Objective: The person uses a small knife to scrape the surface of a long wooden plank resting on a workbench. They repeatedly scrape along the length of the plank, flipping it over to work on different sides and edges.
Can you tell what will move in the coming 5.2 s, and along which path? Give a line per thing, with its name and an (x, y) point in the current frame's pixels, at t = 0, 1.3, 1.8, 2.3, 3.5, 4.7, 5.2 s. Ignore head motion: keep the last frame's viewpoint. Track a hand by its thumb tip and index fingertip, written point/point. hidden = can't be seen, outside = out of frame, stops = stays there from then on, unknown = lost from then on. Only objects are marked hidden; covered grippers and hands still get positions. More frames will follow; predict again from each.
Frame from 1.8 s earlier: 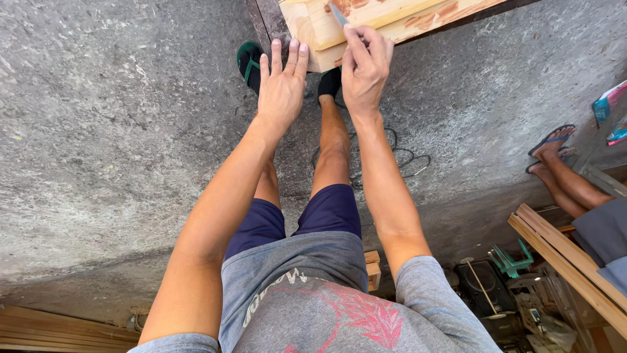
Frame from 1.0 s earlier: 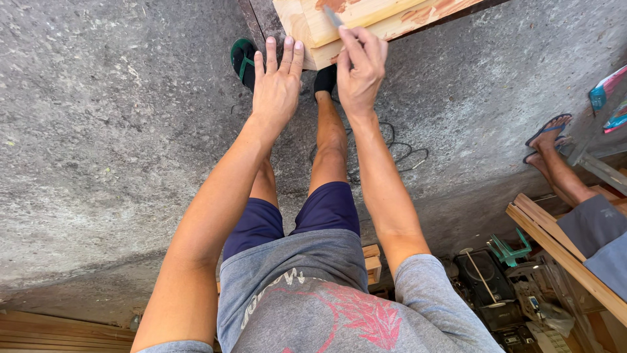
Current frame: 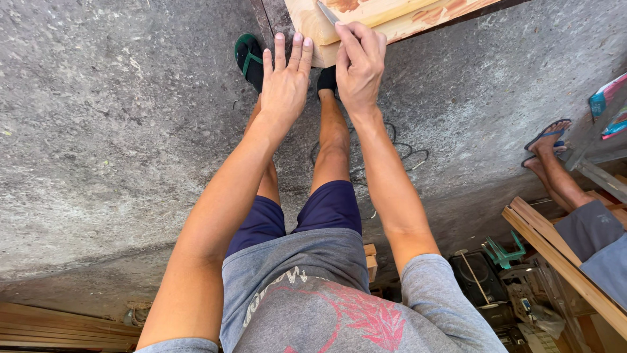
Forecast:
long wooden plank: (387, 15) (352, 22) hidden hidden outside outside outside
small knife with dark handle: (337, 24) (377, 72) (396, 101) (395, 105) (469, 4) outside outside
left hand: (301, 75)/(307, 39) (323, 65)/outside unknown
right hand: (345, 43)/(340, 24) (376, 89)/(383, 74) (393, 114)/(400, 101) (394, 119)/(401, 106) (471, 26)/(482, 4) outside outside

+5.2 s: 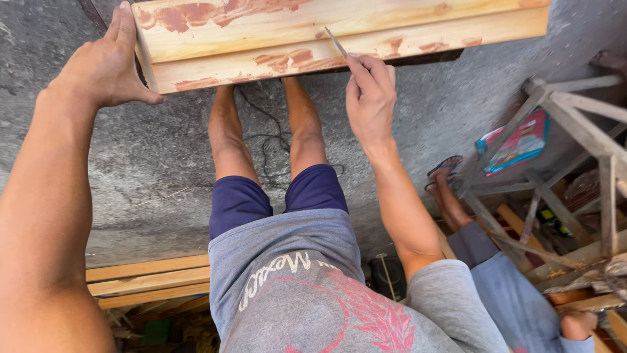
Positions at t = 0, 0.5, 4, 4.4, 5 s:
long wooden plank: (338, 31) (328, 44) (312, 38) (305, 14) (327, 16)
small knife with dark handle: (345, 54) (361, 44) (356, 41) (374, 87) (507, 81)
left hand: (160, 105)/outside (154, 97)/outside (164, 56)/(147, 16) (169, 31)/outside (151, 24)/outside
right hand: (356, 76)/(350, 56) (358, 72)/(355, 45) (353, 63)/(353, 43) (371, 102)/(377, 89) (497, 80)/(501, 73)

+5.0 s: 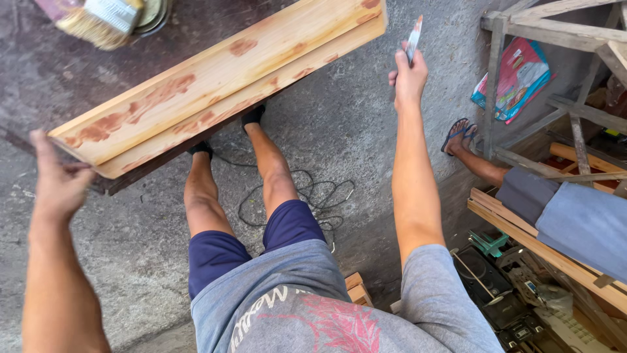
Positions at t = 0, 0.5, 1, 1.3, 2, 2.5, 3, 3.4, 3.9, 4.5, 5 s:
long wooden plank: (230, 83) (234, 77) (231, 76) (230, 84) (232, 76) (290, 43) (273, 49) (276, 47) (281, 43) (294, 31) (299, 27)
small knife with dark handle: (411, 47) (398, 18) (403, 11) (392, 20) (407, 43) (359, 38) (365, 66) (370, 59) (358, 54) (387, 9) (383, 7)
left hand: (93, 168)/(32, 134) (44, 140)/(55, 148) (52, 167)/(44, 164) (36, 184)/(34, 187) (102, 142)/(51, 138) (288, 71)/(304, 32) (279, 74)/(297, 31) (280, 70)/(298, 28) (280, 69)/(298, 25) (280, 66)/(303, 20) (281, 64)/(305, 18)
right hand: (400, 52)/(403, 43) (391, 12)/(384, 13) (397, 1)/outside outside (405, 50)/(405, 43) (352, 57)/(359, 40) (368, 85)/(372, 72) (371, 69)/(377, 55) (364, 63)/(366, 49) (387, 28)/(395, 5) (382, 27)/(391, 5)

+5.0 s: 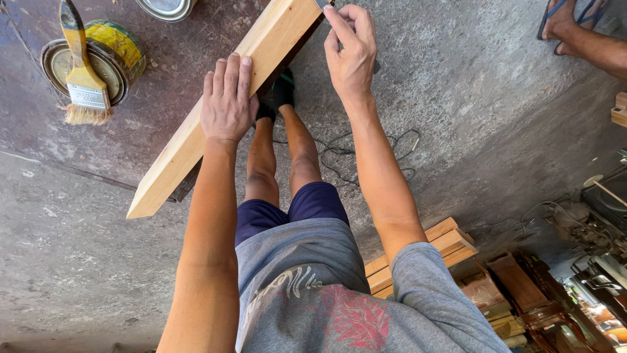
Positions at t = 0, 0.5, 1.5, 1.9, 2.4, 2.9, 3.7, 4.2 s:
small knife with dark handle: (326, 8) (330, 7) (351, 10) (313, 26) (309, 26) (315, 18) (331, 38) (348, 19)
right hand: (335, 27)/(330, 5) (336, 28)/(330, 6) (338, 18)/outside (322, 43)/(314, 23) (315, 47)/(308, 26) (315, 40)/(310, 19) (334, 57)/(333, 37) (356, 37)/(353, 19)

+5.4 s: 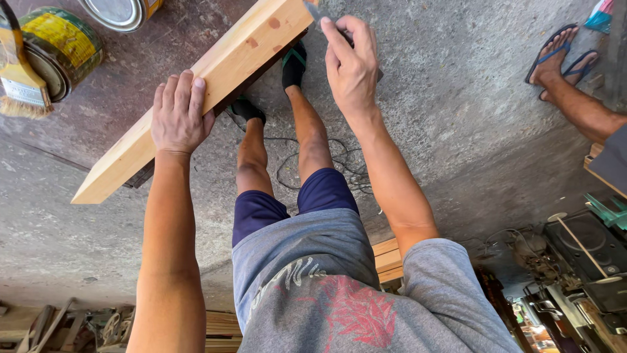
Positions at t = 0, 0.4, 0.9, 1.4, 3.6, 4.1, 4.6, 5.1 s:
long wooden plank: (216, 80) (217, 80) (219, 95) (219, 95) (219, 95) (219, 95) (219, 95) (230, 73)
small knife with dark handle: (323, 22) (333, 11) (328, 28) (280, 50) hidden (203, 56) (269, 112) (276, 72)
round silver can lid: (111, 9) (111, 9) hidden hidden (104, 100) hidden hidden hidden
left hand: (207, 108)/(198, 79) (210, 110)/(203, 78) (186, 93)/(162, 62) (183, 48)/(160, 24) (165, 100)/(94, 79) unknown
right hand: (334, 39)/(328, 16) (339, 33)/(334, 11) (337, 48)/(330, 29) (293, 67)/(275, 49) unknown

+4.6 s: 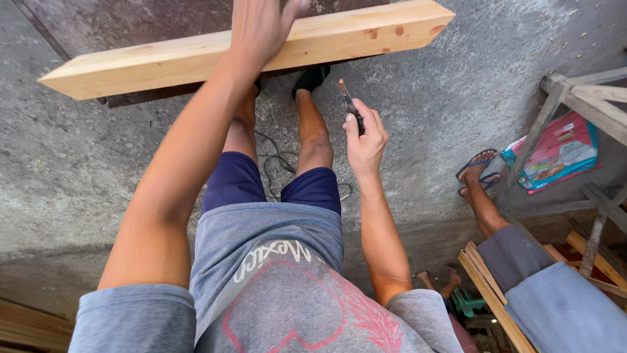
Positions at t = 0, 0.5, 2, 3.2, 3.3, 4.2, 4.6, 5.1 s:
long wooden plank: (250, 52) (287, 47) (298, 45) (249, 40) (248, 43) (208, 52) stops
small knife with dark handle: (352, 105) (375, 76) (312, 68) (229, 78) (230, 79) (241, 68) (248, 66) (239, 62)
left hand: (295, 9)/(285, 2) (264, 105)/(266, 65) (256, 100)/(259, 66) (147, 104)/(122, 63) (96, 90)/(73, 59) (120, 74)/(106, 40) stops
right hand: (352, 119)/(355, 104) (375, 89)/(380, 74) (320, 83)/(318, 63) (237, 92)/(231, 77) (237, 92)/(233, 77) (245, 88)/(243, 72) (248, 87)/(250, 69) (243, 82)/(243, 65)

